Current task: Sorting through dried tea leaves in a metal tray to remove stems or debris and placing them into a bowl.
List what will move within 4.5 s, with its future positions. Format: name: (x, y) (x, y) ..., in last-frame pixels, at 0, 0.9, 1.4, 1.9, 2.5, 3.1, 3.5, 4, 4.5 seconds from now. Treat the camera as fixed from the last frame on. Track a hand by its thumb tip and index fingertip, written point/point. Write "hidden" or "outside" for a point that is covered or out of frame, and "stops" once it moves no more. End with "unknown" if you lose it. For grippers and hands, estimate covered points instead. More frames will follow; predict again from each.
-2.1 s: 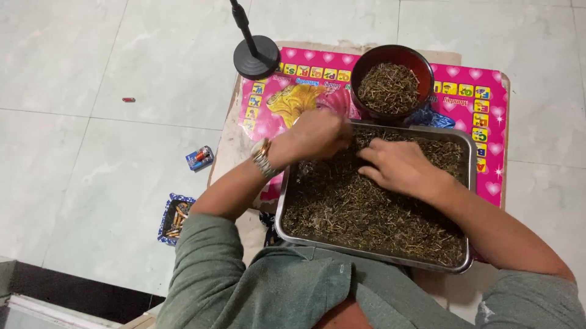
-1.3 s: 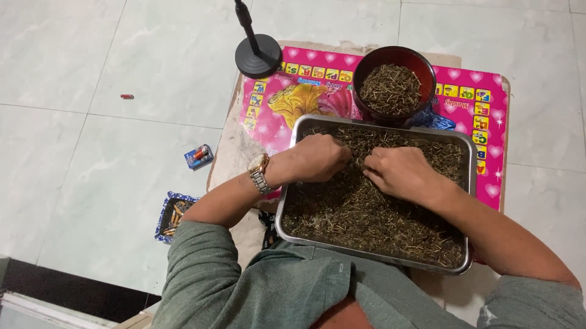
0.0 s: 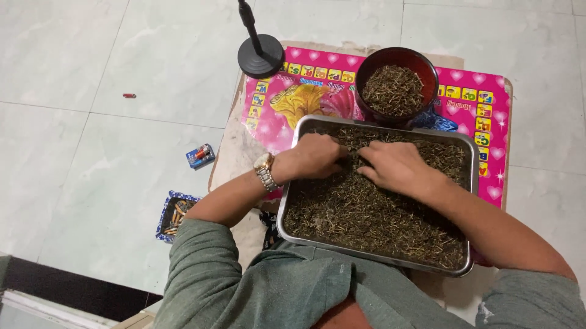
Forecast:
pinch of tea stems: hidden hidden hidden hidden (372, 162) (421, 78) hidden hidden hidden
left hand: (338, 169)/(338, 162) (338, 132)/(332, 137) (338, 143)/(345, 144) (335, 151)/(337, 147) (341, 171)/(342, 167) (334, 168)/(334, 163) (332, 183)/(334, 172) (349, 168)/(353, 160) (339, 162)/(343, 162)
right hand: (360, 170)/(363, 158) (384, 147)/(384, 142) (374, 134)/(377, 143) (377, 149)/(375, 146) (372, 160)/(371, 162) (426, 76)/(417, 75) (399, 187)/(402, 163) (387, 168)/(378, 148) (379, 171)/(377, 166)

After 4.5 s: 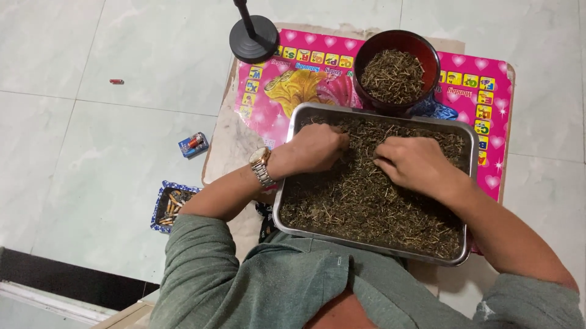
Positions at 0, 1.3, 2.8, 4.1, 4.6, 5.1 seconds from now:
pinch of tea stems: hidden (372, 134) hidden (359, 134) hidden hidden
left hand: (337, 153)/(341, 152) (371, 138)/(372, 127) (313, 126)/(309, 142) (355, 142)/(356, 143) (394, 67)/(391, 49) (344, 145)/(345, 148)
right hand: (379, 162)/(376, 156) (375, 133)/(375, 136) (386, 148)/(383, 145) (365, 145)/(369, 141) (377, 145)/(376, 144) (387, 140)/(386, 137)

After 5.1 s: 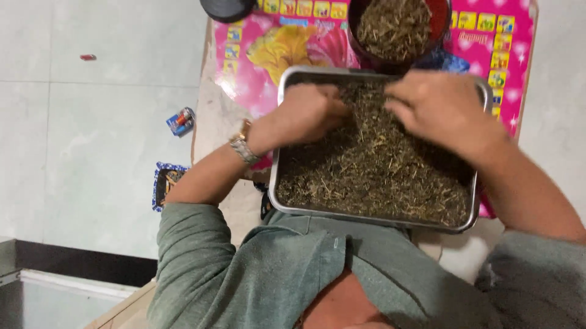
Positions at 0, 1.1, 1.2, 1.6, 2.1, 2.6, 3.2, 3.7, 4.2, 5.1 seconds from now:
thin tea stem: hidden hidden hidden hidden hidden hidden (363, 129) (364, 119) (369, 112) hidden
left hand: (343, 114)/(343, 117) (342, 138)/(344, 140) (348, 134)/(348, 137) (419, 9)/outside (343, 143)/(348, 127) (344, 130)/(344, 121) (358, 133)/(356, 129) (358, 126)/(362, 118) (361, 113)/(372, 86) (330, 117)/(335, 111)
right hand: (391, 104)/(389, 100) (366, 140)/(368, 135) (363, 150)/(371, 139) (366, 146)/(374, 143) (376, 133)/(388, 127) (367, 130)/(369, 119) (366, 129)/(367, 128) (367, 119)/(362, 117) (374, 111)/(368, 114) (395, 97)/(390, 89)

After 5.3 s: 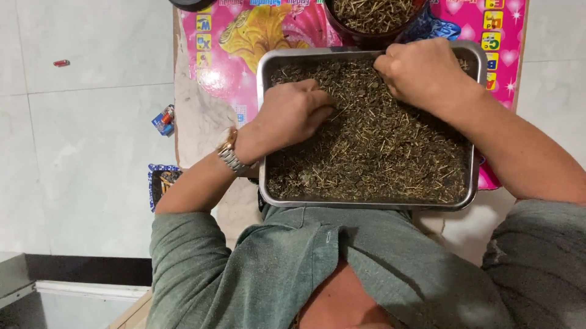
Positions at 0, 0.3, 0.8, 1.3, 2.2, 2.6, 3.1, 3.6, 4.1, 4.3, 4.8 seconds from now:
left hand: (331, 109)/(333, 103) (343, 117)/(340, 110) (329, 106)/(335, 112) (343, 1)/outside (314, 115)/(316, 109) (320, 121)/(318, 117) (345, 28)/(339, 52) (321, 128)/(331, 81) (327, 112)/(331, 99) (330, 115)/(333, 106) (334, 120)/(328, 117)
right hand: (390, 72)/(389, 68) (384, 88)/(396, 82) (375, 109)/(373, 109) outside (364, 109)/(367, 101) (374, 88)/(377, 85) (380, 33)/outside (374, 136)/(369, 78) (369, 101)/(362, 80) (360, 110)/(358, 96) (362, 113)/(366, 110)

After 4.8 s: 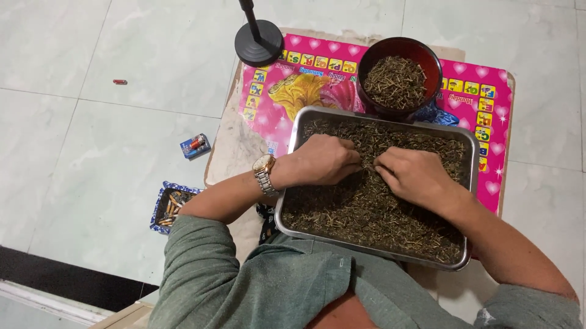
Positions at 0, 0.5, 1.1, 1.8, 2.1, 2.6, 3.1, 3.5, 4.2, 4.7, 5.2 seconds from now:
thin tea stem: hidden hidden hidden (369, 164) (374, 110) (367, 97) hidden hidden hidden hidden hidden
left hand: (355, 169)/(350, 166) (353, 179)/(355, 170) (364, 168)/(364, 158) (374, 160)/(369, 166) (371, 116)/(368, 120) (366, 97)/(368, 100) (347, 153)/(344, 151) (337, 178)/(339, 176) (345, 181)/(341, 176) (348, 174)/(350, 172) (351, 158)/(355, 156)
right hand: (378, 169)/(381, 168) (370, 181)/(369, 169) (375, 169)/(376, 168) (371, 164)/(371, 162) (386, 155)/(386, 153) (403, 134)/(402, 126) (411, 138)/(408, 122) (410, 193)/(406, 187) (361, 178)/(364, 175) (383, 165)/(387, 165) (394, 157)/(389, 156)

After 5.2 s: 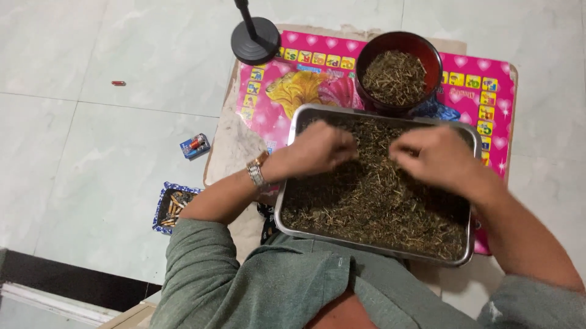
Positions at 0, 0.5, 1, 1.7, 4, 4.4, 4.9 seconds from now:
left hand: (351, 158)/(355, 156) (344, 94)/(356, 108) (358, 150)/(355, 144) (350, 154)/(347, 149) (348, 161)/(347, 157) (345, 157)/(349, 155) (353, 168)/(356, 161)
right hand: (395, 156)/(390, 155) (408, 115)/(402, 108) (375, 155)/(377, 146) (396, 100)/(404, 97) unknown

